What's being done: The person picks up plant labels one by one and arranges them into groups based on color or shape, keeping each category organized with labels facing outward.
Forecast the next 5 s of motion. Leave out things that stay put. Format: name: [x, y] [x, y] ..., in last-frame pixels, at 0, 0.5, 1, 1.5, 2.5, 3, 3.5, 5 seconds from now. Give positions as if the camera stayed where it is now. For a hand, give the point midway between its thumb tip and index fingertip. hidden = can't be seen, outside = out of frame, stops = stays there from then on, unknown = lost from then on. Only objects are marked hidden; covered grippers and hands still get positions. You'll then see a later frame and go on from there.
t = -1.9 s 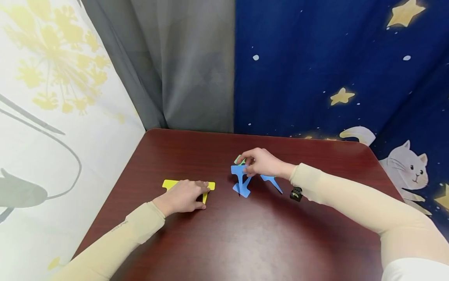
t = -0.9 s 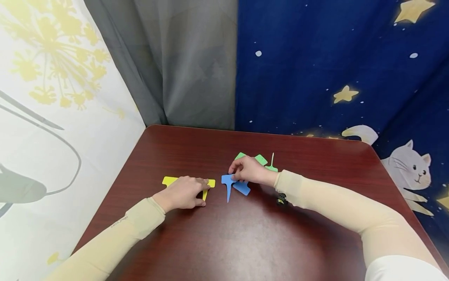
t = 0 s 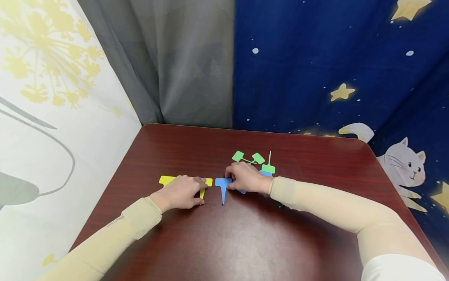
blue T-shaped plant label: [242, 191] [242, 191] [242, 191] [242, 191] [242, 191] [242, 191] [243, 186] [246, 180]
left hand: [202, 195] [201, 194] [201, 193] [201, 192] [218, 193] [220, 194] stops
right hand: [222, 183] [220, 183] [220, 184] [223, 178] [240, 178] stops

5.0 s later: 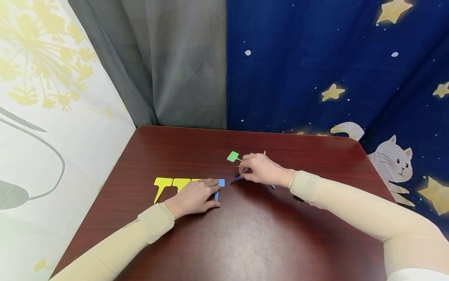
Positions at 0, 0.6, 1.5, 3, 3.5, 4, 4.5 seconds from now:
blue T-shaped plant label: [239, 178] [234, 177] [233, 181] [233, 186] stops
left hand: [216, 196] [216, 196] [215, 197] [216, 197] [215, 197] [218, 191] [229, 191]
right hand: [237, 176] [233, 177] [229, 183] [230, 186] [230, 187] [233, 177] [248, 168]

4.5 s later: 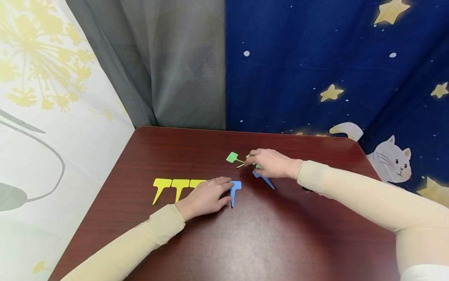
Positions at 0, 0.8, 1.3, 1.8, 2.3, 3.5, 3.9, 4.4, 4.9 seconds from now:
blue T-shaped plant label: [261, 176] [261, 176] [259, 174] [259, 175] [259, 174] [253, 178] [250, 182] [248, 185] [248, 185]
right hand: [247, 169] [262, 179] [264, 183] [262, 183] [259, 177] [251, 173] [248, 178] [246, 188] [247, 189]

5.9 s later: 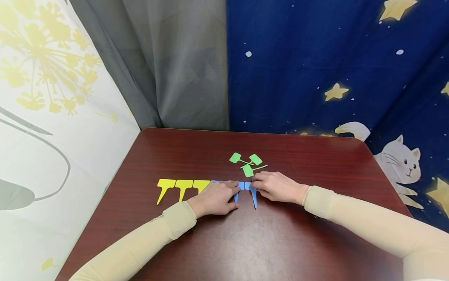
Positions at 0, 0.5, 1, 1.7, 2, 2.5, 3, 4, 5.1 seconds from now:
green plant label with thin stem: [248, 170] [248, 170] [248, 170] [249, 170] [250, 170] [254, 166] [260, 161] [268, 181] [269, 187]
right hand: [251, 190] [251, 187] [257, 171] [258, 169] [260, 168] [258, 164] [264, 162] [268, 191] [269, 189]

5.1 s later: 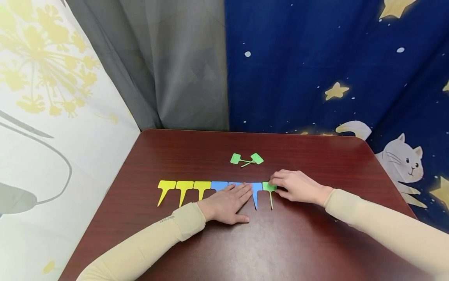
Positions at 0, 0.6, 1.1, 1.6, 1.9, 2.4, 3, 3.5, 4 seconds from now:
green plant label with thin stem: [236, 158] [236, 158] [236, 158] [236, 158] [236, 158] [236, 158] [236, 159] [238, 159] [252, 157]
right hand: [270, 189] [269, 190] [268, 190] [268, 190] [267, 181] [256, 164] [250, 163] [253, 159] [265, 157]

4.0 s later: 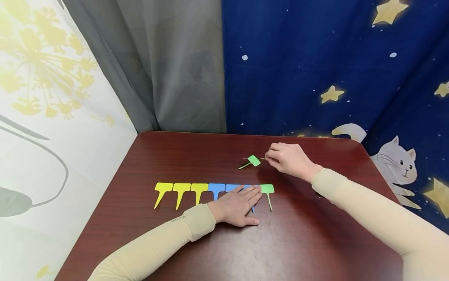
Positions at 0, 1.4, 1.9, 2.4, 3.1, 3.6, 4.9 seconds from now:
green plant label with thin stem: [249, 158] [282, 181] [283, 187] stops
right hand: [262, 159] [289, 191] [288, 202] [288, 207] [285, 196] [281, 191] [279, 176]

